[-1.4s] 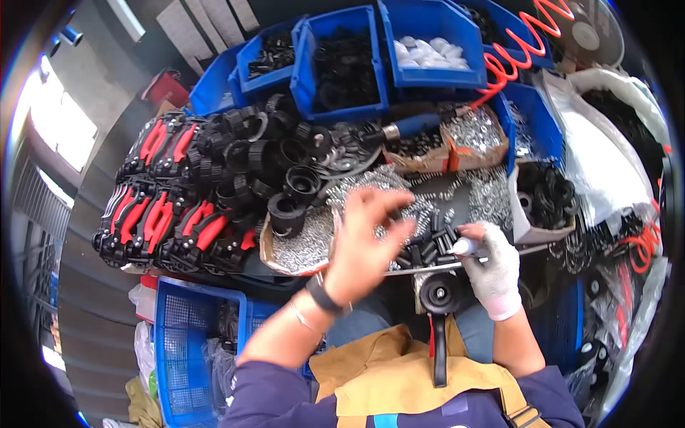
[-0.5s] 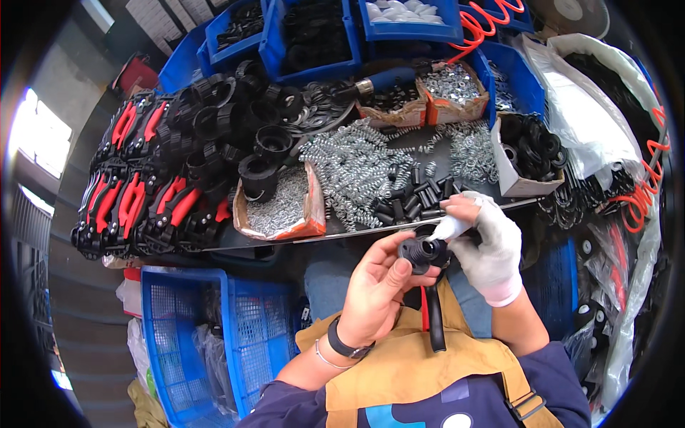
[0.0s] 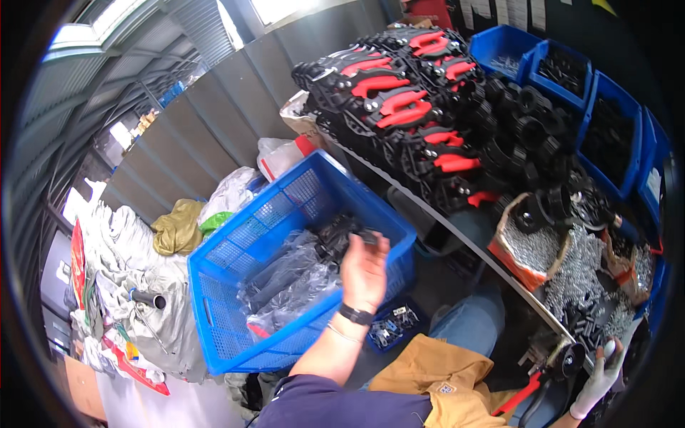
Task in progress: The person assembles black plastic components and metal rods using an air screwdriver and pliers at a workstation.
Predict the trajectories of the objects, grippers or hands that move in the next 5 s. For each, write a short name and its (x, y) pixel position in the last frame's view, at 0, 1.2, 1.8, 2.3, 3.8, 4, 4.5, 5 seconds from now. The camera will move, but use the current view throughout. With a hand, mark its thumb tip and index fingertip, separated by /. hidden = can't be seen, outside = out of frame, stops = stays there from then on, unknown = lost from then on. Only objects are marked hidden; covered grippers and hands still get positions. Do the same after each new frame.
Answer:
small white glue bottle: (610, 348) (595, 367) (609, 346) (590, 355) (583, 371) (596, 361) (627, 276) (621, 279)
black threaded plastic cap: hidden hidden (627, 151) (569, 358) (558, 358) (559, 358) (563, 342) hidden
left hand: (350, 237)/(365, 234) (616, 136)/(617, 132) (631, 155)/(629, 149) (550, 372)/(571, 340) (564, 357)/(557, 351) (565, 355)/(558, 349) (559, 355)/(565, 332) (561, 368)/(581, 352)
right hand: (602, 353)/(613, 339) (580, 369)/(597, 360) (597, 351)/(612, 340) (589, 360)/(602, 349) (584, 375)/(589, 372) (592, 363)/(602, 356) (615, 277)/(622, 276) (609, 229)/(621, 210)

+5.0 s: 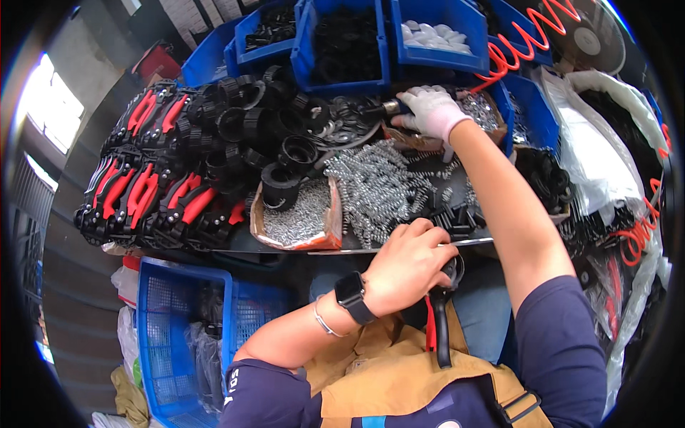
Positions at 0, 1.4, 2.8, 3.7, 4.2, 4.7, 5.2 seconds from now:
blue air ratchet wrench: (409, 106) (496, 269) (512, 286) (504, 268) (415, 110) (423, 104) (423, 104)
left hand: (443, 281)/(453, 252) (452, 291)/(453, 248) (468, 284)/(435, 252) (462, 293)/(439, 248) (468, 274)/(460, 239) (468, 276)/(462, 239) (461, 272)/(459, 246)
right hand: (398, 119)/(402, 92) (498, 296)/(491, 255) (493, 312)/(508, 275) (499, 289)/(495, 262) (407, 127)/(388, 103) (471, 267)/(469, 262) (426, 279)/(424, 274)

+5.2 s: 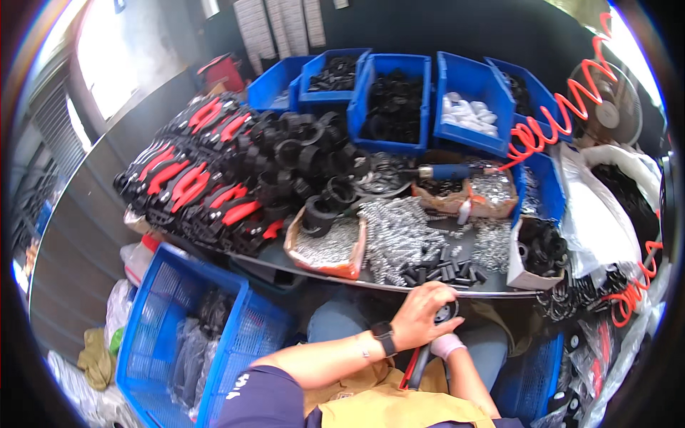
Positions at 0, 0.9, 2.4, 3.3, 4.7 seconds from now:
black caulking gun with red handle and metal rod: (442, 319) (432, 316) (432, 316) (432, 316) (418, 345)
left hand: (452, 317)/(452, 293) (458, 108)/(456, 105) (362, 181)/(363, 179) (396, 190)/(389, 188) (450, 308)/(474, 278)
right hand: (421, 328)/(420, 324) (484, 194)/(483, 191) (497, 301)/(469, 298) (444, 297)/(450, 300) (486, 180)/(485, 179)

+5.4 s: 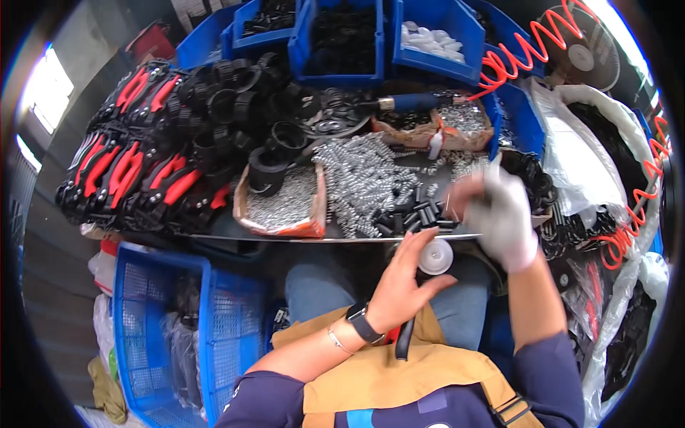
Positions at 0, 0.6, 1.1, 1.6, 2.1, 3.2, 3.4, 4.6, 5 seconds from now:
black caulking gun with red handle and metal rod: (426, 275) (433, 278) (433, 276) (431, 278) (376, 186) (395, 216) (396, 242) (502, 293) (491, 305)
white plastic plunger disc: (435, 256) (439, 254) (436, 254) (437, 258) (306, 102) (112, 35) (174, 54) (451, 70) (297, 8)
left hand: (451, 283)/(438, 230) (443, 269)/(434, 223) (435, 259)/(424, 210) (445, 285)/(429, 226) (311, 238)/(347, 186) (437, 265)/(428, 268) (436, 277)/(428, 286) (485, 324)/(467, 337) (463, 331)/(470, 322)
right hand: (457, 199)/(456, 188) (449, 279)/(445, 256) (457, 267)/(442, 257) (457, 256)/(463, 227) (454, 316)/(455, 318) (604, 145)/(602, 139) (610, 148)/(608, 145) (510, 324)/(541, 292) (515, 339)/(538, 306)

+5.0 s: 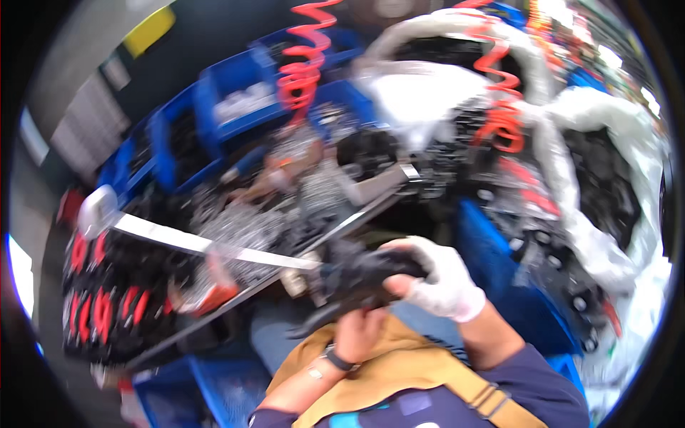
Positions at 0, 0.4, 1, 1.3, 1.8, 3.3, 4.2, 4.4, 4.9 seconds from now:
black caulking gun with red handle and metal rod: (359, 276) (331, 267) (348, 248) (318, 256) (287, 275) stops
white plastic plunger disc: (97, 211) (131, 243) (145, 169) (106, 218) (194, 154) (209, 170) stops
black plastic side cover: hidden hidden (486, 176) (330, 259) (294, 289) (289, 282) stops
black air screwdriver: hidden hidden hidden hidden hidden hidden (519, 216) (437, 245) (246, 317)
handful of small screws: hidden hidden hidden hidden hidden hidden (177, 284) (201, 294) (290, 323)
left hand: (375, 308)/(377, 297) (357, 283)/(346, 253) (357, 270)/(362, 242) (299, 295)/(332, 241) (280, 272)/(289, 263) (249, 279)/(237, 267) (171, 270)/(171, 266) (215, 275)/(220, 275) (276, 323)/(290, 325)
right hand: (381, 291)/(388, 250) (487, 247)/(494, 231) (509, 210)/(511, 183) (361, 288)/(339, 272) (429, 226)/(426, 211) (402, 219)/(414, 192) (508, 224)/(502, 209) (442, 269)/(449, 166) (259, 354)/(233, 265)

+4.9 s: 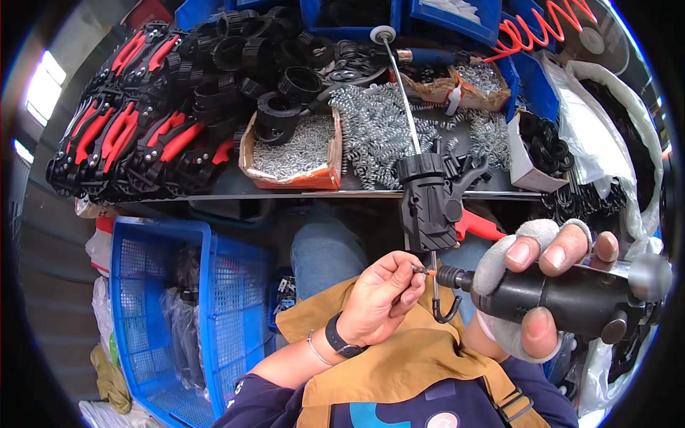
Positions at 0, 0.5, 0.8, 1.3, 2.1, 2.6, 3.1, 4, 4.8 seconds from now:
black air screwdriver: (562, 297) (556, 224) (519, 164) (542, 198) (560, 303) (569, 313) (562, 322) (544, 159) (588, 306)
handful of small screws: (418, 269) (339, 246) hidden hidden (424, 272) (432, 276) (427, 282) hidden (447, 274)
left hand: (401, 260)/(414, 269) (338, 225)/(353, 229) (427, 222)/(418, 225) (371, 214)/(380, 208) (404, 263)/(416, 255) (412, 267)/(416, 262) (413, 267)/(421, 276) (415, 220)/(416, 220) (429, 257)/(439, 276)
right hand: (517, 346)/(606, 232) (531, 244)/(589, 143) (475, 172)/(513, 94) (518, 188)/(555, 111) (540, 355)/(612, 233) (555, 357)/(620, 242) (526, 374)/(607, 262) (509, 157)/(530, 107) (556, 365)/(638, 246)

